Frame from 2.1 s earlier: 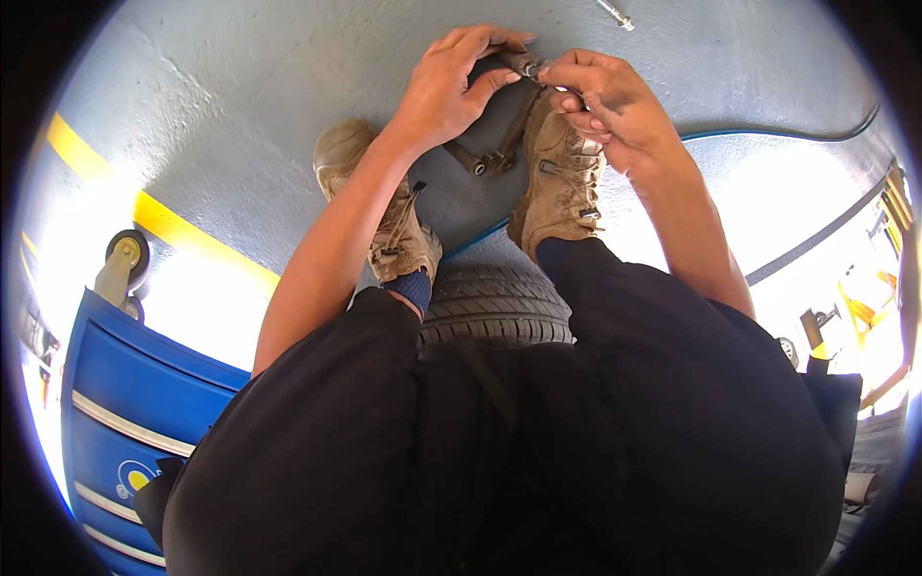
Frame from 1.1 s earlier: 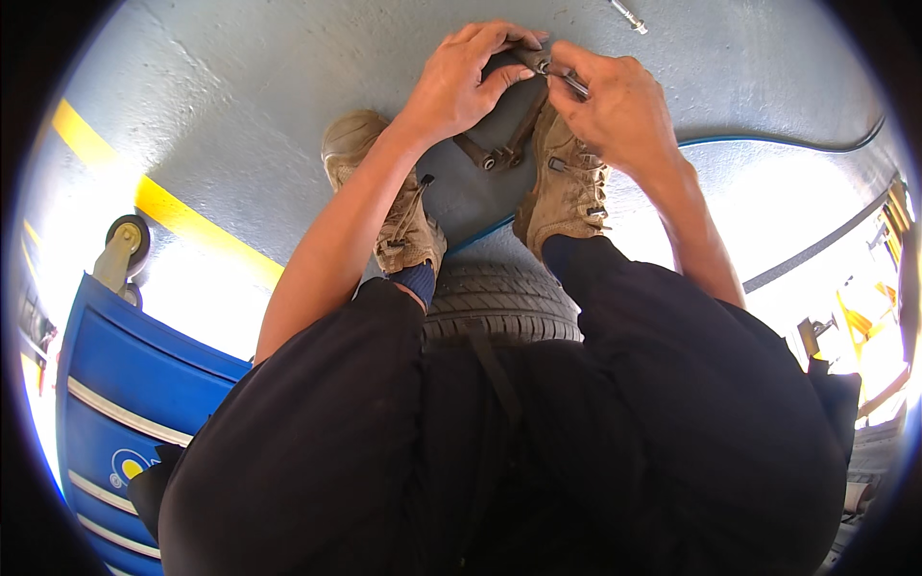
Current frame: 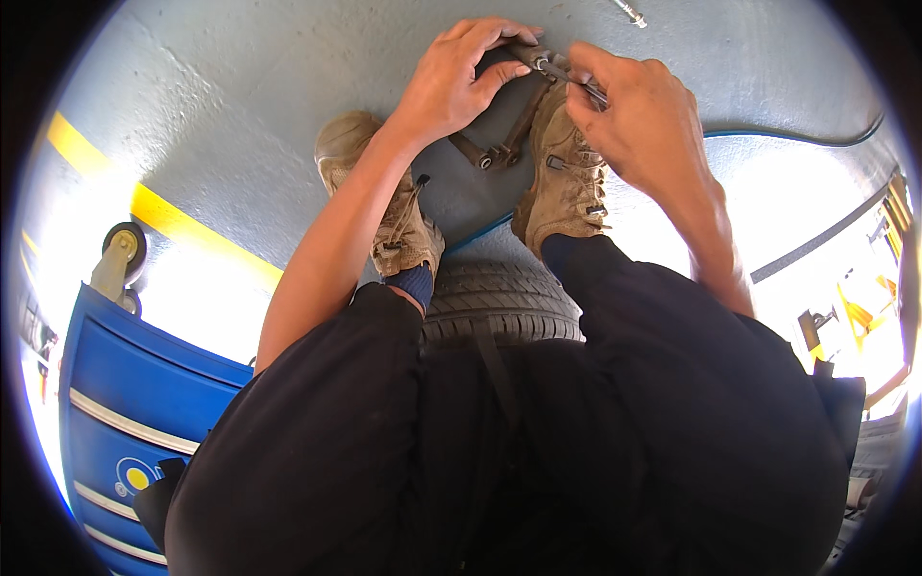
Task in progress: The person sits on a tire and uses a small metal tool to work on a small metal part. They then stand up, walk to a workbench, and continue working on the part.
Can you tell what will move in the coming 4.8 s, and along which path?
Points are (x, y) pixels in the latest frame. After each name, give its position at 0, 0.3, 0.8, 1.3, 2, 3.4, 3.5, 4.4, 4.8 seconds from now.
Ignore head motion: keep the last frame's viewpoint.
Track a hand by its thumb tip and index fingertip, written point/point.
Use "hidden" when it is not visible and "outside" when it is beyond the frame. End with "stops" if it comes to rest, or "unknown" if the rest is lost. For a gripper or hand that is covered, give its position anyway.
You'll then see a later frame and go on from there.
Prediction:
thin metal rod tool wrapped in sandpaper: (588, 89) (585, 88) (570, 75) (592, 91) (591, 95) (587, 98) (586, 99) (609, 105) (607, 112)
right hand: (571, 85)/(576, 81) (569, 86)/(576, 81) (558, 82)/(568, 85) (569, 87)/(577, 92) stops

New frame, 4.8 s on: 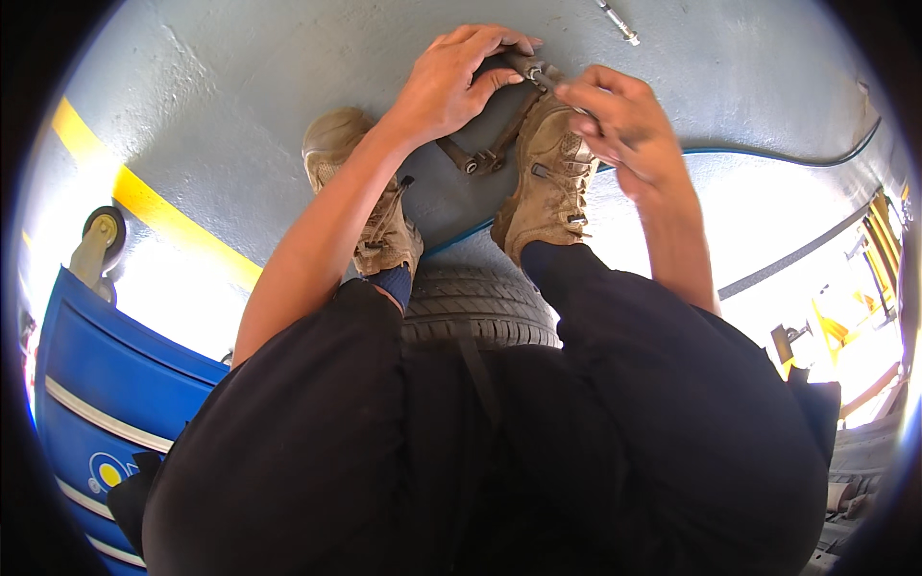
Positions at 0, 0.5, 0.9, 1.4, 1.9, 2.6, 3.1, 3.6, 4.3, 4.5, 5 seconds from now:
thin metal rod tool wrapped in sandpaper: (594, 121) (592, 118) (580, 111) (568, 103) (567, 97) (568, 97) (561, 94) (561, 92) (561, 89) (574, 98) (559, 88)
right hand: (565, 91)/(566, 103) (576, 93)/(568, 99) (569, 96)/(572, 106) (547, 87)/(554, 101) (559, 99)/(572, 104) (556, 98)/(564, 96) (557, 97)/(554, 86) (561, 102)/(554, 87) (552, 84)/(552, 80) (562, 100)/(568, 92) (550, 89)/(556, 85)

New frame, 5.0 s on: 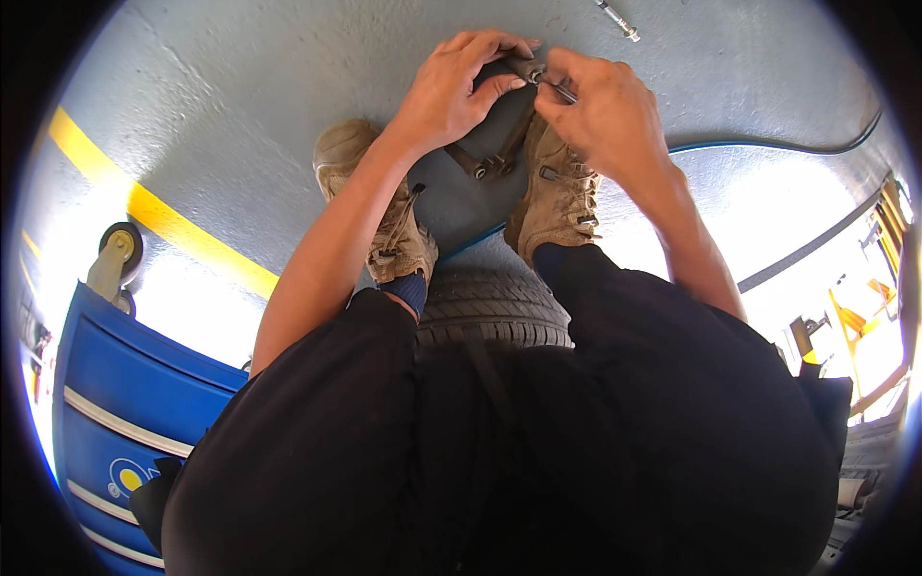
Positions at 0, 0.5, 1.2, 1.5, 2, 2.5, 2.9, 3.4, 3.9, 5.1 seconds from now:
thin metal rod tool wrapped in sandpaper: (563, 92) (573, 102) (587, 113) (593, 117) (568, 97) (584, 106) (572, 97) (591, 104) (573, 88) (570, 92)
left hand: (517, 80)/(521, 50) (512, 78)/(518, 50) (512, 77)/(520, 50) (518, 80)/(524, 47) (512, 75)/(522, 50) (515, 77)/(522, 50) (516, 75)/(523, 47) (516, 79)/(523, 51) (517, 76)/(521, 47) (504, 65)/(519, 37)
right hand: (554, 93)/(560, 88) (563, 107)/(571, 111) (565, 97)/(570, 105) (568, 97)/(571, 108) (546, 91)/(556, 102) (565, 109)/(573, 103) (554, 98)/(564, 95) (563, 114)/(575, 109) (547, 92)/(556, 86) (541, 83)/(556, 81)

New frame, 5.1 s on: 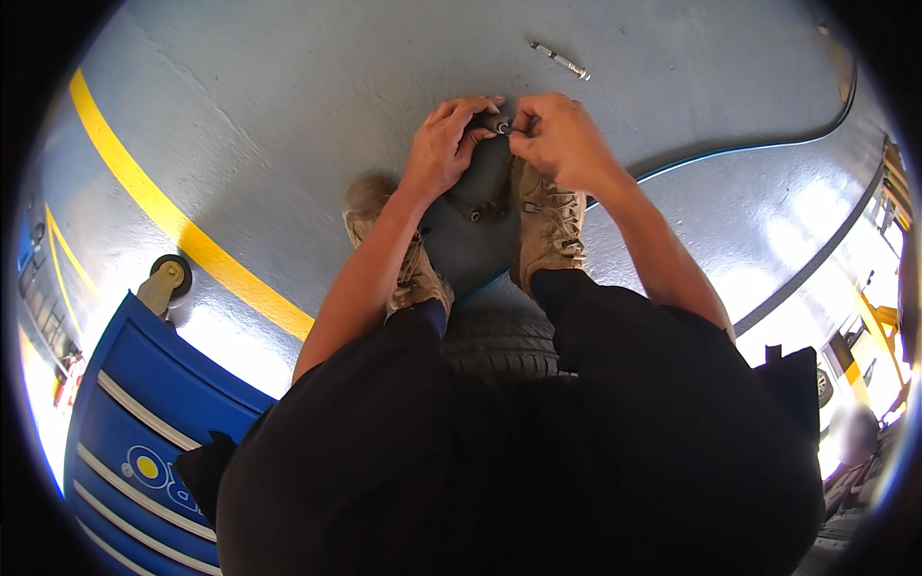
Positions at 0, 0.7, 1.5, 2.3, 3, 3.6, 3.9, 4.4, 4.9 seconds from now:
metal brake caliper bracket: (503, 170) (506, 164) (505, 158) (504, 152) (500, 151) (508, 149) (508, 152) (510, 147) (488, 181)
thin metal rod tool wrapped in sandpaper: (520, 134) (584, 112) (572, 106) stops
silver caliper guide pin: (560, 60) (560, 60) (572, 65) (520, 136) (496, 126) (500, 121) (500, 120) (500, 118) (505, 128)
left hand: (488, 126)/(494, 101) (467, 137)/(451, 118) (499, 179)/(485, 162) (504, 162)/(490, 154) (506, 163)/(489, 156) (510, 162)/(490, 157) (509, 160)/(488, 158) (517, 158)/(494, 157) (508, 134)/(521, 102)
right hand: (514, 135)/(527, 132) (587, 122)/(592, 117) (576, 73)/(586, 67) (527, 148)/(544, 144) (501, 130)/(521, 140) (511, 48)/(488, 84) (466, 47)/(479, 87) (495, 110)/(518, 116) (498, 134)/(520, 128)

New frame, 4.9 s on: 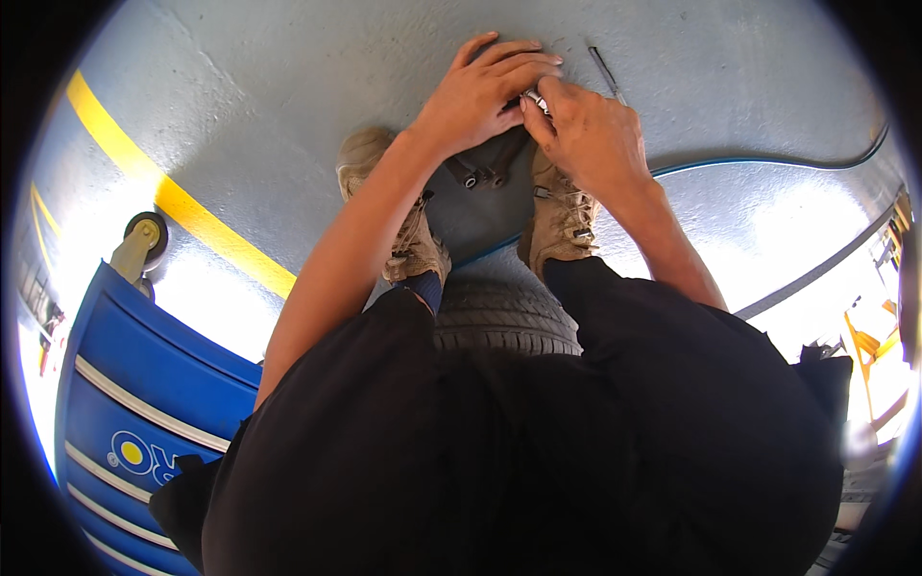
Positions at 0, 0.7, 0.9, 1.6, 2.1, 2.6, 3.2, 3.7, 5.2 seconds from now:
metal brake caliper bracket: (504, 151) (503, 151) (503, 147) (497, 114) outside hidden outside (547, 55) (578, 216)
thin metal rod tool wrapped in sandpaper: (608, 76) (608, 76) (608, 76) (608, 76) (608, 76) (608, 76) (599, 74) (716, 74) hidden
silver caliper guide pin: (537, 101) (570, 131) (647, 154) (637, 124) (648, 123) (736, 220) (736, 220) (736, 220) hidden
left hand: (532, 104)/(553, 73) (538, 103)/(537, 85) (541, 100)/(540, 79) (507, 145)/(479, 129) outside unknown
right hand: (525, 104)/(548, 101) (569, 137)/(584, 142) (661, 171)/(654, 181) (632, 131)/(628, 129) (642, 125)/(653, 118) (692, 9)/outside (586, 77)/(599, 69) (693, 57)/(701, 60) unknown

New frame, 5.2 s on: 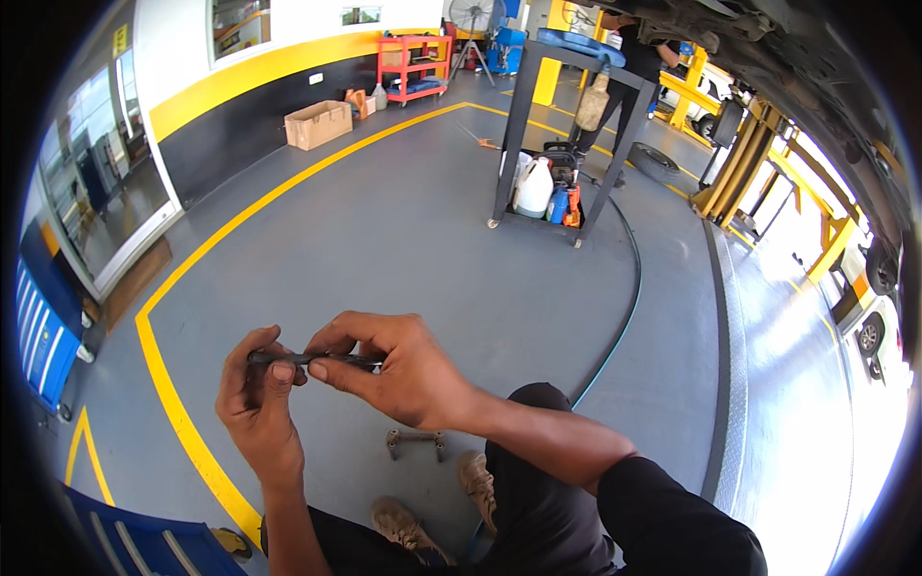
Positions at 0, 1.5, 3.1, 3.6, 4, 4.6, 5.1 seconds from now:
thin metal rod tool wrapped in sandpaper: (310, 359) (333, 347) (328, 365) (338, 356) (322, 346) (306, 346) (318, 349)
left hand: (289, 357)/(274, 329) (302, 359)/(284, 327) (307, 370)/(294, 353) (312, 367)/(293, 345) (319, 350)/(310, 326) (309, 352)/(304, 336) (305, 357)/(295, 348)
right hand: (319, 365)/(316, 349) (348, 359)/(338, 337) (347, 368)/(328, 345) (350, 365)/(330, 346) (355, 348)/(338, 330) (346, 352)/(329, 327) (336, 360)/(326, 343)

